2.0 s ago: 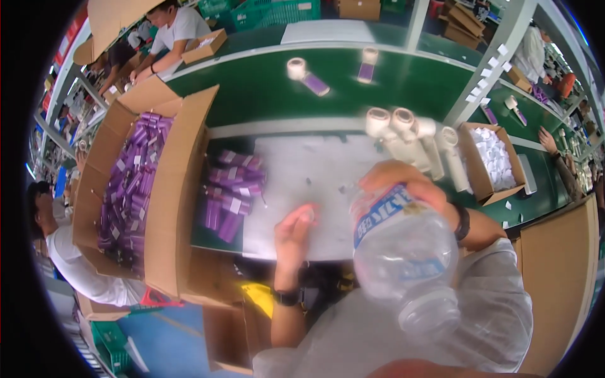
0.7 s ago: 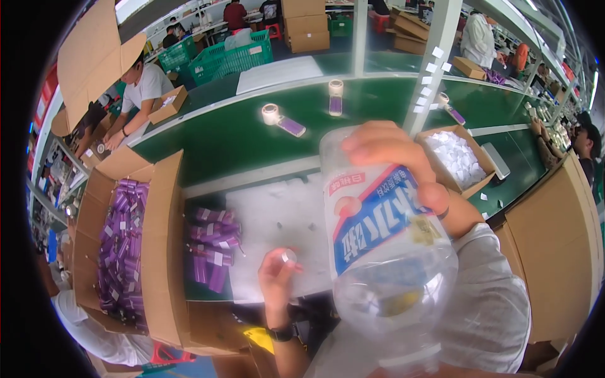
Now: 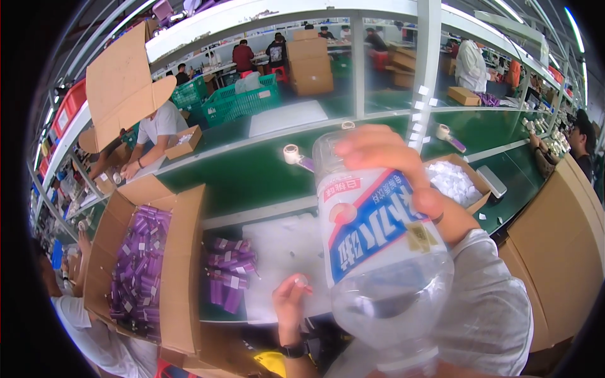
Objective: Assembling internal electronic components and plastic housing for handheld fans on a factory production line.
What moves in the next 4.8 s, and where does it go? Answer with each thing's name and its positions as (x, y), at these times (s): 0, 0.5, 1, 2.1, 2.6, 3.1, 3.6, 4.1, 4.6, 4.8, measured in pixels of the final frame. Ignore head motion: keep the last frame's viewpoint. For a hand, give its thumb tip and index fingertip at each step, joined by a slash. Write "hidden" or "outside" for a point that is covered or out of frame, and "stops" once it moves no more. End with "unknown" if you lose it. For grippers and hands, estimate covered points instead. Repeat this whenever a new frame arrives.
clear plastic drink bottle with blue label: (380, 246) (379, 237) (384, 236) (346, 299) (336, 299) (347, 317) (346, 320) (340, 314) (344, 316) (341, 300)
small white bottle cap: (302, 282) (300, 279) (299, 278) (316, 310) (306, 305) (314, 313) (307, 315) (295, 309) (294, 314) (290, 290)
left hand: (302, 284)/(302, 275) (302, 282)/(301, 273) (302, 281)/(300, 271) (332, 320)/(300, 296) (326, 310)/(306, 290) (329, 329)/(322, 309) (318, 328)/(316, 311) (304, 314)/(299, 304) (307, 306)/(305, 308) (310, 292)/(308, 299)
right hand: (376, 198)/(355, 164) (365, 199)/(370, 169) (362, 202)/(382, 171) (356, 322)/(327, 275) (351, 321)/(325, 275) (373, 337)/(327, 300) (378, 337)/(328, 305) (368, 335)/(330, 308) (367, 325)/(338, 312) (359, 318)/(335, 307)

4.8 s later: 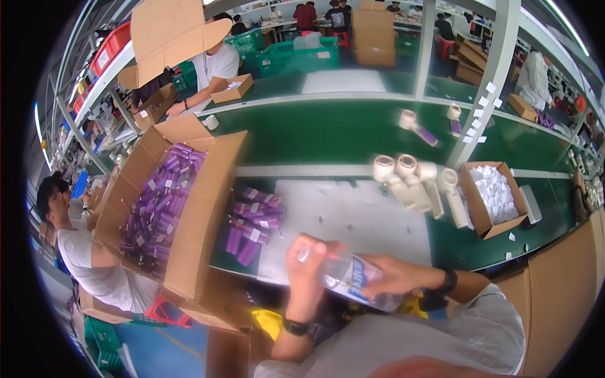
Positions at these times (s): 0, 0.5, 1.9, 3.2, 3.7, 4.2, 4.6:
left hand: (325, 261)/(319, 267) (317, 252)/(314, 258) (333, 238)/(340, 240) (370, 153)/(369, 137) (333, 130)/(332, 126) (397, 170)/(395, 146) (383, 143)/(376, 127)
right hand: (363, 300)/(344, 281) (361, 291)/(348, 273) outside (497, 143)/(470, 108) (508, 165)/(485, 128) (487, 130)/(460, 102) (519, 174)/(499, 139)

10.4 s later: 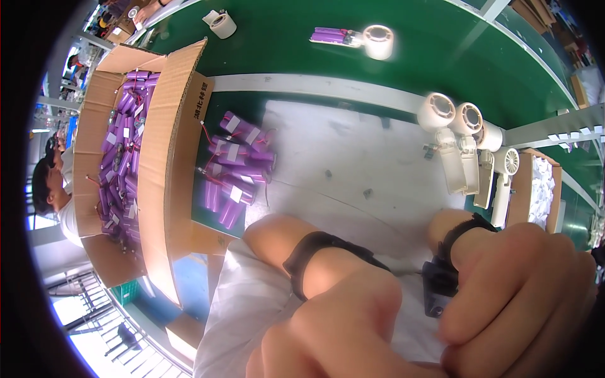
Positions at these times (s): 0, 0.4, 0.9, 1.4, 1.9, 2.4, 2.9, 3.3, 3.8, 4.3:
cream handheld fan housing with circuit board: (220, 23) (220, 23) (220, 23) (220, 23) (220, 23) (220, 23) (220, 23) (268, 15) (334, 74) (364, 135)

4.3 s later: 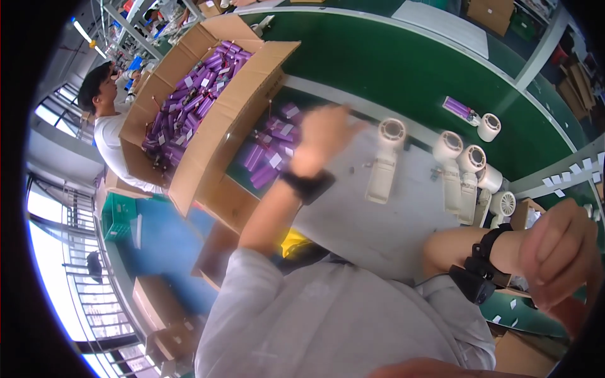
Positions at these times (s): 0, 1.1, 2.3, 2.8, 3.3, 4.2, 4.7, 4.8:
cream handheld fan housing with circuit board: (386, 156) (395, 162) (389, 174) (387, 178) stops
purple battery pack with wire lead: hidden (419, 203) (399, 202) (401, 205) (407, 197) (405, 198) (397, 196) (395, 196)
left hand: (366, 126)/(346, 111) (380, 175)/(377, 159) (367, 195)/(380, 182) (365, 196)/(375, 183) (366, 197)/(374, 181) (366, 196)/(371, 178) (363, 195)/(379, 177) (363, 196)/(379, 178)
right hand: (550, 337)/(552, 324) (402, 209)/(416, 201) (384, 203)/(387, 193) (380, 202)/(383, 194) (384, 201)/(385, 192) (385, 198)/(387, 195) (383, 192)/(388, 176) (381, 193)/(386, 174)

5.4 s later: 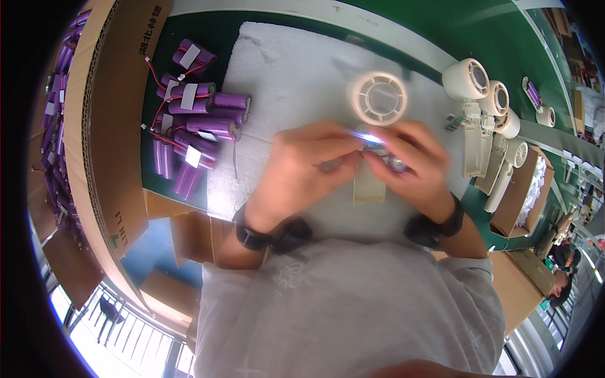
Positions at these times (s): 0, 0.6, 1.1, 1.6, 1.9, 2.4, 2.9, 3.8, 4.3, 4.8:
cream handheld fan housing with circuit board: (375, 129) (376, 127) (379, 129) (379, 129) (378, 129) (377, 132) (372, 128) (331, 122) (317, 113) (336, 121)
purple battery pack with wire lead: (398, 162) (401, 156) (412, 165) (409, 167) (408, 160) (416, 166) (402, 153) (363, 143) (358, 139) (382, 145)
left hand: (347, 155)/(360, 140) (348, 151)/(361, 138) (357, 161)/(376, 128) (357, 156)/(376, 127) (352, 147)/(378, 130) (351, 152)/(380, 140) (352, 159)/(379, 141) (323, 146)/(338, 130) (309, 132)/(322, 117) (323, 144)/(340, 127)
right hand: (370, 154)/(372, 129) (370, 149)/(373, 126) (381, 152)/(384, 138) (381, 150)/(387, 139) (380, 146)/(389, 133) (405, 178)/(406, 153) (409, 172)/(413, 159) (376, 170)/(380, 160) (379, 166)/(390, 157) (478, 177)/(492, 154)

